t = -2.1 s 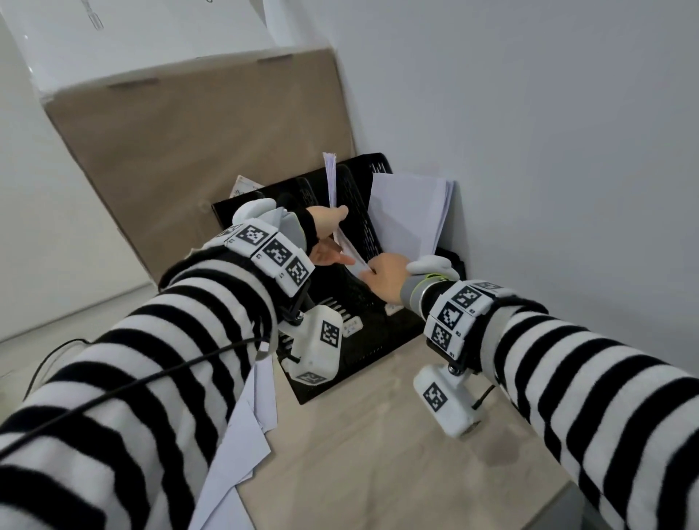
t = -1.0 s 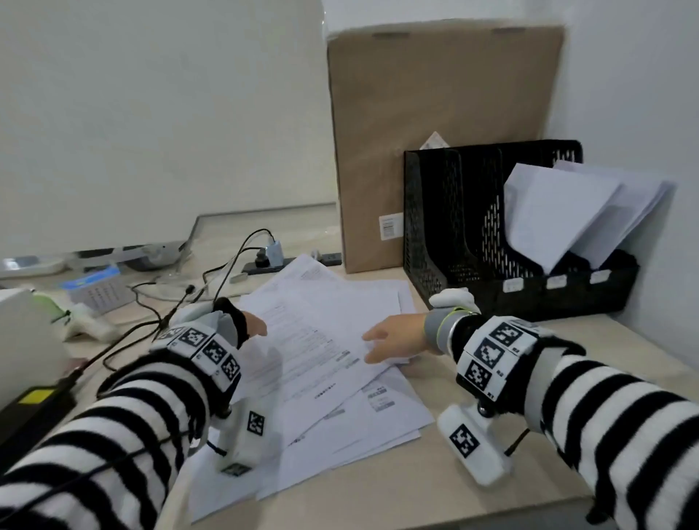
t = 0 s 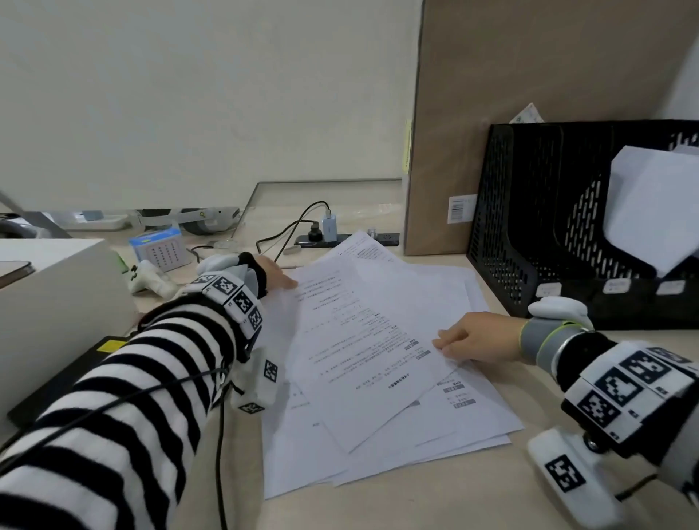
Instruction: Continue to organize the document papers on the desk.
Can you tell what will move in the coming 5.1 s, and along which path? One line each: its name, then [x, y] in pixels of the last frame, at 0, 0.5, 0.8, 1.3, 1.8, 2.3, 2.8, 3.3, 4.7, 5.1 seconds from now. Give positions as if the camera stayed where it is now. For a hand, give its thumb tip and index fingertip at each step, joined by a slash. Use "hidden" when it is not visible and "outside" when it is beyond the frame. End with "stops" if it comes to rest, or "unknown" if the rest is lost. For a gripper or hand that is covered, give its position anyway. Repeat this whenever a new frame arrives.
printed paper sheet: [363, 352] [353, 282] [347, 276] [387, 260] [324, 251] [323, 260] [314, 259] [319, 267] [322, 269] [282, 258]
printed paper sheet: [426, 297] [426, 297] [426, 297] [426, 297] [426, 297] [426, 297] [390, 313] [423, 290] [416, 291] [383, 226]
left hand: [295, 284]/[273, 278] [264, 272]/[267, 274] [350, 294]/[356, 294] [328, 297]/[333, 299] [295, 290]/[299, 278] [288, 301]/[290, 285] [281, 303]/[280, 288] [282, 309]/[286, 297] [285, 311]/[290, 300] [263, 306]/[260, 296]
right hand: [444, 350]/[440, 355] [437, 287]/[436, 296] [396, 252]/[392, 294] [420, 294]/[415, 286] [434, 268]/[431, 268] [433, 325]/[459, 290] [457, 305]/[479, 300] [487, 293]/[488, 299] [467, 318]/[470, 307] [468, 261]/[456, 253]

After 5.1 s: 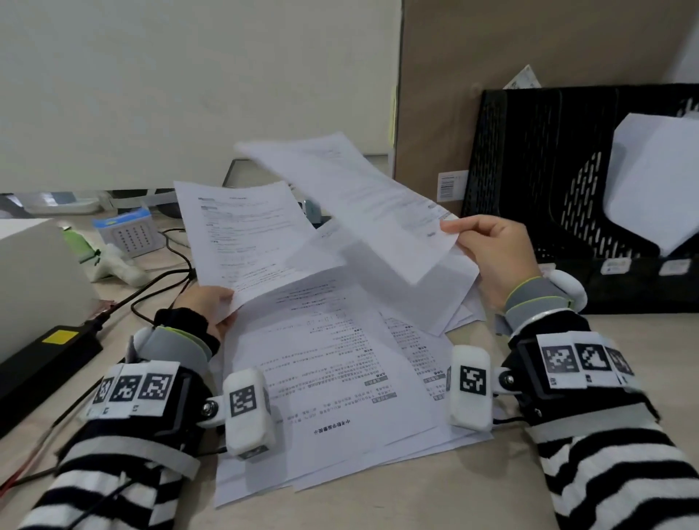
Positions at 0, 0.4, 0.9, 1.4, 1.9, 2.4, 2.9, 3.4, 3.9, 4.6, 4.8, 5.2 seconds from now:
printed paper sheet: [249, 238] [265, 223] [270, 236] [218, 205] [225, 202] [282, 211] [283, 255] [350, 304] hidden hidden hidden hidden
printed paper sheet: [360, 202] [363, 275] [370, 283] [337, 233] [346, 234] [380, 246] [360, 258] [344, 256] [273, 241] [249, 223] [251, 233] [255, 233]
printed paper sheet: [322, 366] [322, 366] [322, 366] [322, 366] [322, 366] [322, 366] [322, 366] [322, 366] [322, 366] [353, 279] [376, 255] [370, 276]
left hand: [233, 291]/[231, 280] [246, 281]/[251, 275] [254, 293]/[255, 288] [240, 269]/[238, 258] [266, 276]/[264, 252] [254, 271]/[259, 268] [280, 286]/[282, 293] [297, 298]/[296, 290] [247, 281]/[246, 273] [231, 269]/[231, 261] [232, 272]/[232, 264] [235, 274]/[236, 264]
right hand: [454, 240]/[440, 231] [450, 261]/[443, 231] [455, 256]/[457, 223] [405, 232]/[406, 241] [401, 222]/[393, 227] [423, 251]/[439, 255] [426, 249]/[430, 250] [403, 262]/[387, 266] [385, 293]/[383, 284] [413, 286]/[414, 281] [387, 295]/[384, 316] [436, 261]/[439, 269]

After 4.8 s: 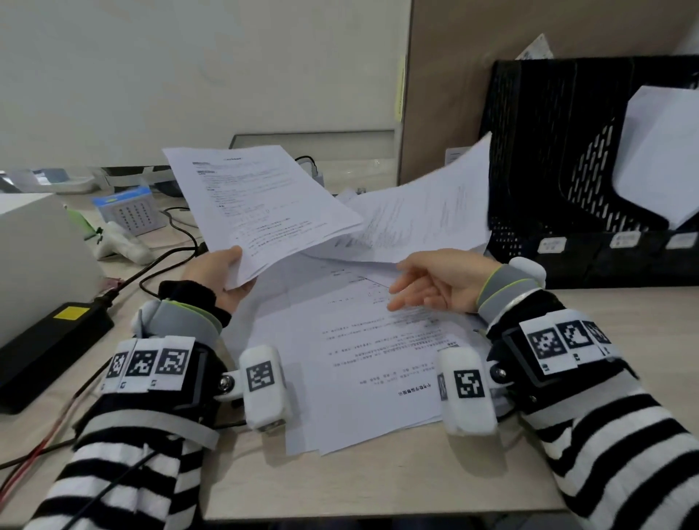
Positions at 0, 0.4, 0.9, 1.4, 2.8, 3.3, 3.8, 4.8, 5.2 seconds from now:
printed paper sheet: [413, 216] [396, 243] [401, 242] [383, 248] [323, 203] [329, 206] [309, 210] [285, 217] [257, 216]
printed paper sheet: hidden hidden hidden hidden [433, 233] [433, 233] [424, 259] [393, 226] [398, 197]
left hand: [241, 248]/[241, 240] [244, 250]/[244, 240] [244, 251]/[242, 240] [240, 254]/[240, 243] [290, 252]/[289, 238] [283, 256]/[281, 244] [270, 259]/[268, 246] [254, 263]/[247, 258] [242, 259]/[235, 251]
right hand: [399, 269]/[397, 289] [447, 236]/[450, 244] [456, 258]/[461, 253] [418, 254]/[423, 280] [401, 239]/[400, 240] [419, 248]/[417, 259] [462, 255]/[477, 240] [456, 246]/[449, 232] [465, 213]/[458, 201]

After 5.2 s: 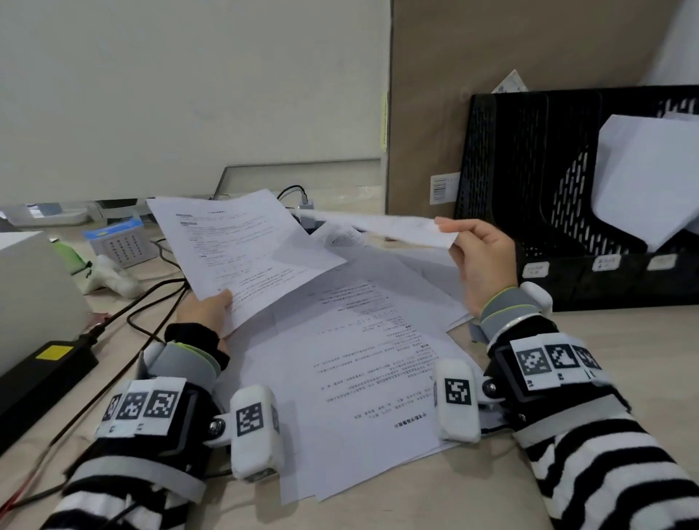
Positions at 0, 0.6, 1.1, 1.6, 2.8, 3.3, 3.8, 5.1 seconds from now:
printed paper sheet: [242, 251] [264, 231] [219, 234] [265, 215] hidden hidden hidden hidden
printed paper sheet: [382, 227] [348, 282] [323, 257] [384, 226] [285, 241] [285, 262] [275, 252] [267, 261]
printed paper sheet: [358, 372] [358, 372] [358, 372] [358, 372] [358, 372] [358, 372] [361, 310] [365, 287]
left hand: [230, 291]/[223, 283] [242, 269]/[252, 274] [236, 289]/[228, 272] [253, 284]/[257, 267] [248, 286]/[248, 274] [255, 299]/[259, 294] [248, 290]/[253, 287] [244, 297]/[246, 292]
right hand: [449, 241]/[441, 230] [454, 263]/[446, 256] [431, 218]/[402, 236] [415, 268]/[406, 262] [427, 271]/[433, 263] [406, 296]/[412, 276] [410, 290]/[434, 294] [413, 286]/[418, 275]

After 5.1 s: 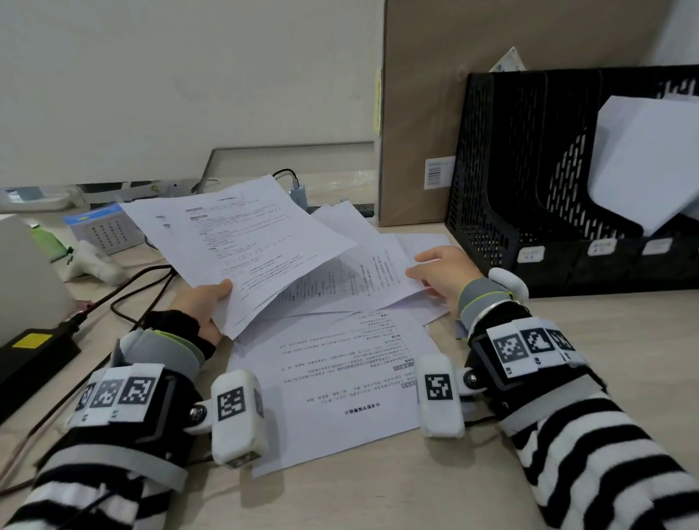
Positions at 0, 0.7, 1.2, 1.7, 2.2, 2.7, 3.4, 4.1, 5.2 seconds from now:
printed paper sheet: [257, 246] [244, 241] [191, 225] [224, 224] hidden hidden hidden hidden hidden
printed paper sheet: [355, 268] [354, 263] [382, 205] [326, 225] [298, 224] [262, 236] [264, 249] [263, 249] [227, 219]
printed paper sheet: hidden hidden hidden hidden hidden [374, 256] [371, 253] [378, 215] [323, 252]
left hand: [233, 283]/[235, 278] [218, 275]/[219, 274] [186, 279]/[181, 286] [228, 256]/[235, 251] [254, 268]/[254, 253] [234, 274]/[228, 267] [237, 284]/[229, 282] [234, 283]/[226, 283] [247, 284]/[245, 271]
right hand: [406, 271]/[412, 260] [398, 256]/[402, 288] [430, 248]/[426, 243] [377, 258]/[389, 253] [385, 247]/[400, 240] [409, 262]/[408, 251] [395, 284]/[425, 253] [443, 242]/[437, 240] [429, 207]/[426, 214]

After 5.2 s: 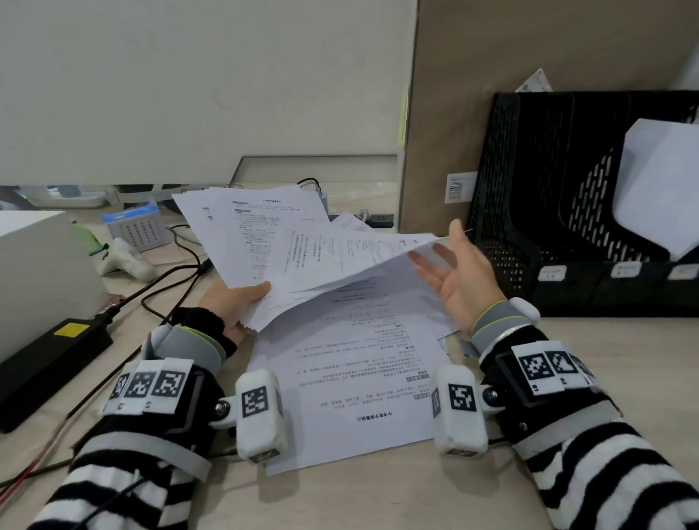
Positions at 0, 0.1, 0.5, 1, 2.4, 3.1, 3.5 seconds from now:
printed paper sheet: [257, 224] [252, 223] [306, 199] hidden hidden hidden hidden
printed paper sheet: [344, 260] [339, 256] [399, 237] [383, 281] [333, 202] [284, 231] [285, 260]
left hand: [269, 288]/[268, 274] [267, 282]/[264, 271] [281, 279]/[284, 272] [284, 263]/[282, 299] [296, 241]/[292, 228] [266, 266]/[260, 262] [266, 289]/[263, 291]
right hand: [451, 221]/[447, 228] [448, 216]/[420, 232] [428, 265]/[422, 253] [439, 263]/[427, 258] [396, 234]/[404, 217] [431, 256]/[424, 254] [408, 298]/[406, 278]

